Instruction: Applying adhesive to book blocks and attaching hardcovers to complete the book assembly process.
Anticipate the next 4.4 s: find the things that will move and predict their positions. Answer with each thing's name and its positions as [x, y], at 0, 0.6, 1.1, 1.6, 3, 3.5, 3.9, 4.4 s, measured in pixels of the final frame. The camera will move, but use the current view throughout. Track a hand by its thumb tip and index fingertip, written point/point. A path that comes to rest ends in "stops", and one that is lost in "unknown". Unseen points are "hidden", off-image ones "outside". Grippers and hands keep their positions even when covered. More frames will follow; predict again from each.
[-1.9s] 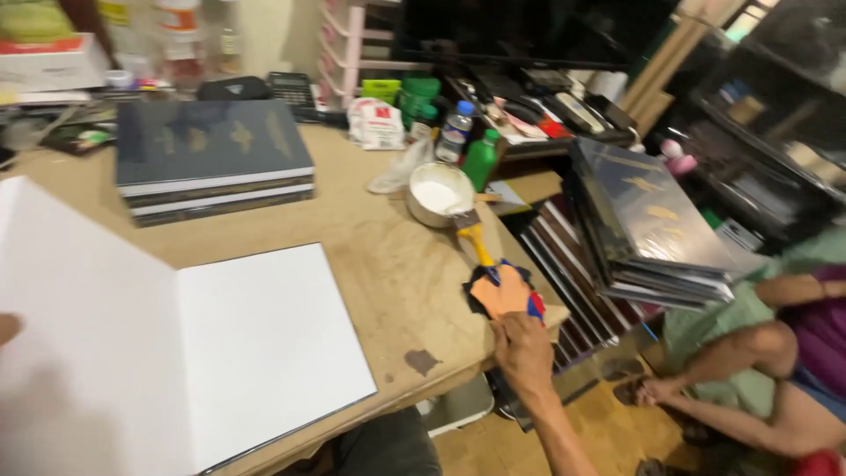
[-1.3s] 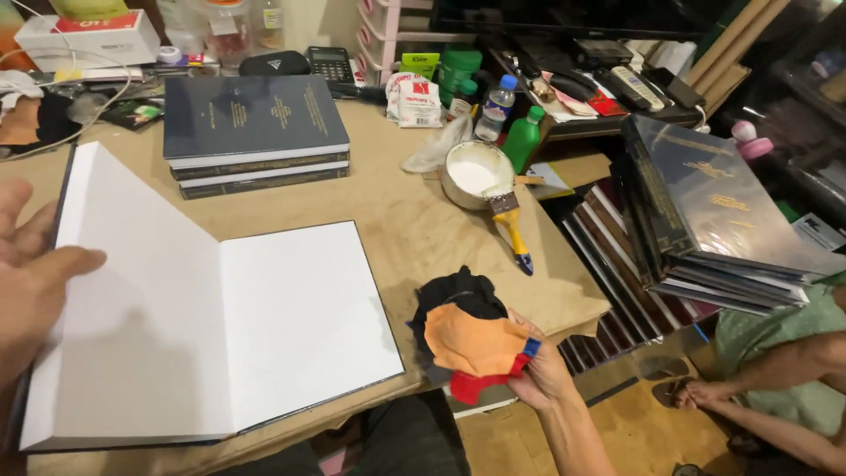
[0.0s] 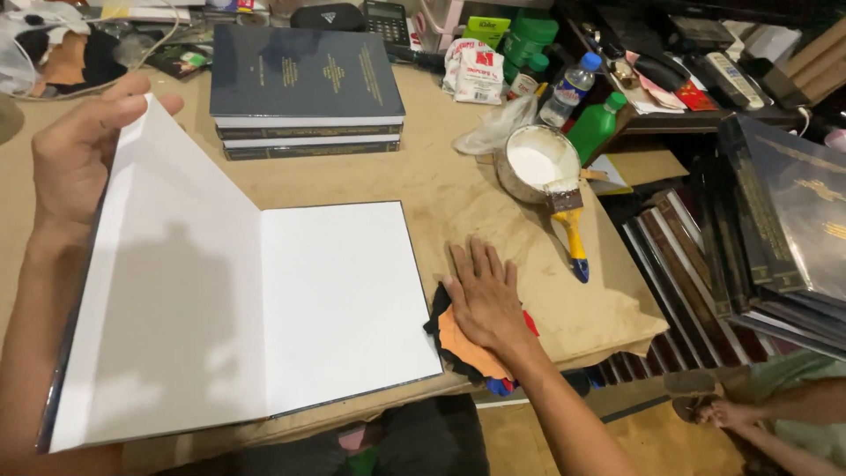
dark blue hardcover book with white pages: [251, 304] [273, 302] [271, 309] [257, 308] [258, 310] [253, 315] [275, 311] [257, 304]
multicolored cloth rag: [476, 338] [480, 340] [302, 351] [287, 214] [299, 236] [313, 270] [330, 406] [305, 353]
left hand: [135, 101]/[141, 102] [146, 89]/[189, 81] [154, 91]/[193, 84] [167, 98]/[174, 71] [172, 128]/[206, 111] [151, 127]/[185, 116] [145, 127]/[199, 108] [140, 123]/[185, 105]
right hand: [448, 276]/[454, 242] [471, 321]/[480, 313] [303, 382]/[275, 362] [269, 230]/[262, 220] [277, 256]/[262, 243] [279, 299]/[275, 294] [330, 436]/[299, 431] [301, 365]/[277, 353]

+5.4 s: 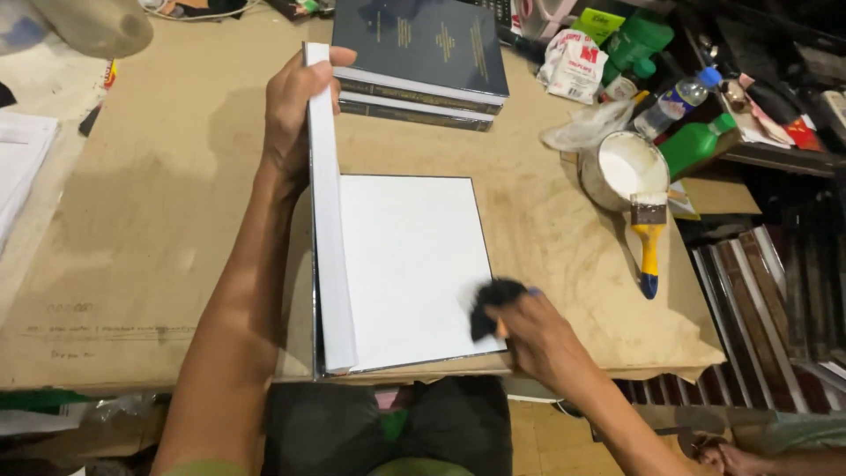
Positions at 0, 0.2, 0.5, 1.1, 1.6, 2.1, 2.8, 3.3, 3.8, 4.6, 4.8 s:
dark blue hardcover book with white pages: [377, 258] [378, 257] [381, 265] [381, 261] [376, 257] [367, 250] [372, 258] [363, 266] [369, 264] [359, 257] [365, 261]
multicolored cloth rag: [500, 311] [590, 293] [588, 285] [603, 306] [583, 295] [444, 293] [504, 275] [385, 184] [391, 206] [633, 343] [625, 338]
left hand: [320, 70]/[352, 64] [317, 71]/[350, 63] [318, 68]/[350, 58] [311, 63]/[341, 50] [312, 61]/[345, 50] [322, 68]/[340, 41] [319, 66]/[342, 38] [328, 69]/[339, 37] [327, 72]/[337, 42] [327, 72]/[341, 37] [316, 71]/[333, 44]
right hand: [520, 324]/[490, 308] [592, 324]/[572, 303] [565, 297]/[567, 271] [481, 205]/[480, 191] [583, 307]/[584, 289] [473, 313]/[453, 296] [499, 311]/[489, 288] [351, 203]/[354, 200] [361, 223]/[368, 221] [667, 340]/[645, 322] [664, 333]/[644, 309]

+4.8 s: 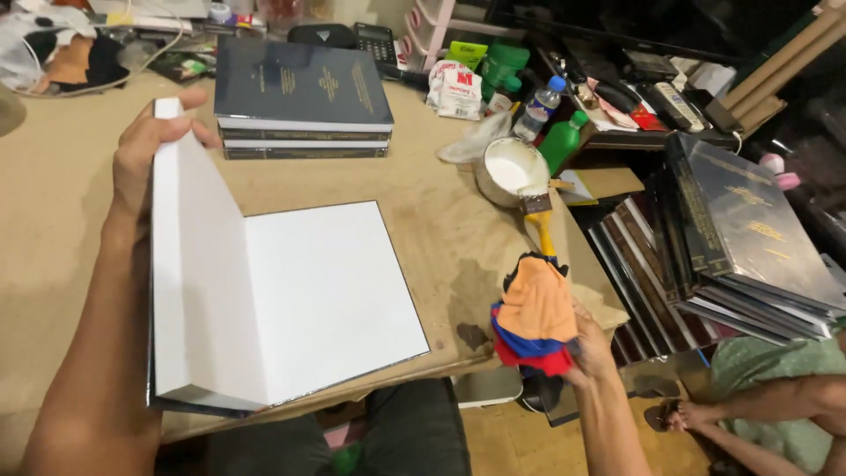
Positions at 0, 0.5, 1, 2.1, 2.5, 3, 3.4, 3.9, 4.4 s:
dark blue hardcover book with white pages: [271, 291] [273, 290] [280, 289] [327, 294] [315, 318] [291, 321] [223, 353] [225, 343] [240, 318]
multicolored cloth rag: [534, 315] [498, 304] [508, 307] stops
left hand: [182, 124]/[202, 99] [167, 119]/[181, 95] [255, 220]/[238, 176] [358, 407]/[319, 323] [343, 430]/[308, 346] [305, 437]/[235, 374] [135, 461]/outside [274, 437]/[253, 379] [276, 264]/[260, 229]
right hand: [561, 302]/[545, 286] [510, 297]/[506, 281] [369, 225]/[338, 216] [410, 282]/[412, 265] [394, 310]/[394, 285] [411, 305]/[403, 288] [426, 311]/[420, 295] [405, 391]/[407, 342] [414, 347]/[419, 319]

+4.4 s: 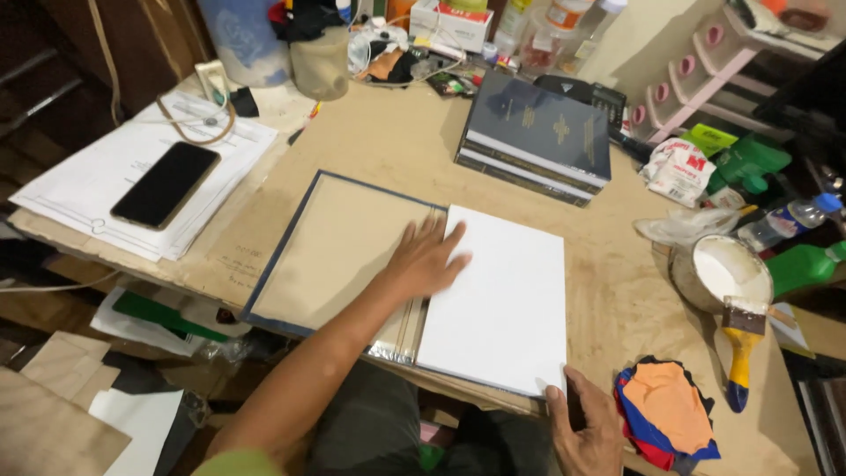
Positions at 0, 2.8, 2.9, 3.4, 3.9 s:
yellow-handled glue brush: [740, 350] [747, 337] [741, 336] [805, 307] [827, 276]
left hand: [468, 259]/[463, 226] [495, 305]/[506, 276] [481, 253]/[481, 223] [498, 234]/[481, 215] [498, 258]/[504, 230]
right hand: [551, 392]/[564, 370] [739, 353]/[760, 348] [715, 354]/[768, 347] [799, 329]/[779, 345] [806, 268]/[808, 264]

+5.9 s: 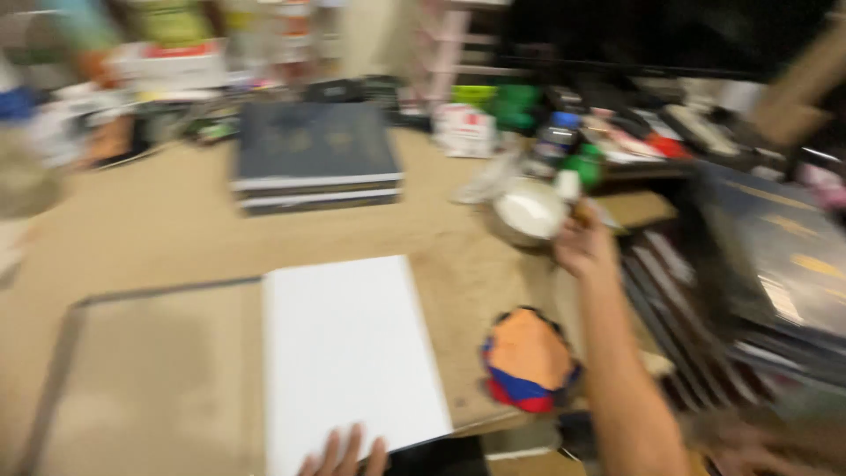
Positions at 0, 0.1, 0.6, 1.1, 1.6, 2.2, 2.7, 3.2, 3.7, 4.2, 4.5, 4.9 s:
yellow-handled glue brush: [579, 212] [553, 211] [300, 336] [318, 418] [317, 401] [308, 378] [323, 352] [363, 319] [344, 262] [310, 299] [309, 469] outside
left hand: [382, 470]/[375, 440] [363, 470]/[363, 444] [370, 475]/[360, 451] [364, 459]/[363, 445] [371, 454]/[372, 450] [362, 447]/[365, 451] outside/[367, 453] outside/[369, 449] [376, 452]/[373, 451] outside/[337, 468] [162, 458]/[183, 417] [218, 322]/[247, 302]
right hand: [588, 208]/[579, 214] [558, 212]/[548, 211] [303, 351]/[293, 353] [320, 396]/[310, 389] [336, 382]/[334, 386] [303, 391]/[287, 386] [316, 377]/[304, 373] [350, 354]/[363, 362] [340, 284]/[346, 305] [310, 320]/[308, 309] [322, 453]/[297, 457] outside

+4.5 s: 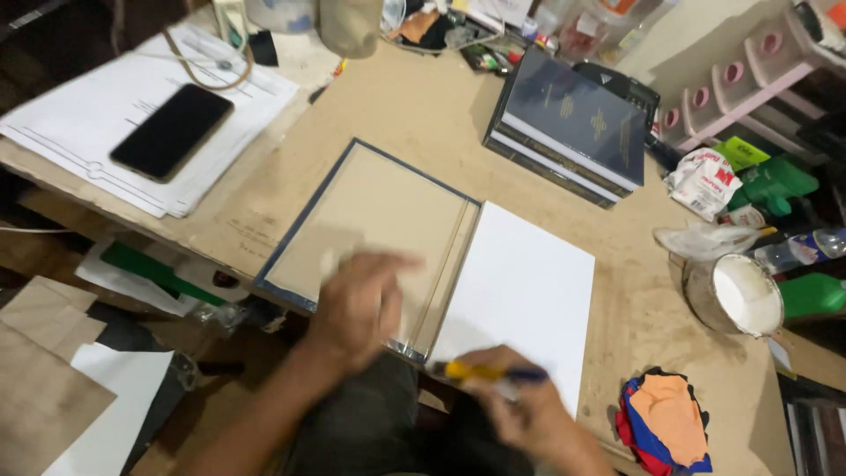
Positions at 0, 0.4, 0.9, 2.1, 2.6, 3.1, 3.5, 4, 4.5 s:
yellow-handled glue brush: [478, 373] [461, 386] [470, 221] [527, 311] [584, 318] [543, 380] [524, 352] [525, 306] [586, 302]
left hand: [401, 289]/[429, 271] [439, 215]/[466, 214] [425, 195]/[441, 193] [499, 241]/[500, 249] [504, 233]/[498, 241] [504, 236]/[499, 241] [504, 234]/[502, 241] [505, 232]/[499, 239] [509, 229]/[502, 239]
right hand: [494, 369]/[475, 358] [456, 381]/[452, 372] [478, 236]/[474, 230] [498, 342]/[493, 313] [552, 329]/[548, 337] [519, 394]/[509, 383] [506, 344]/[499, 354] [513, 309]/[507, 309] [577, 304]/[563, 310]

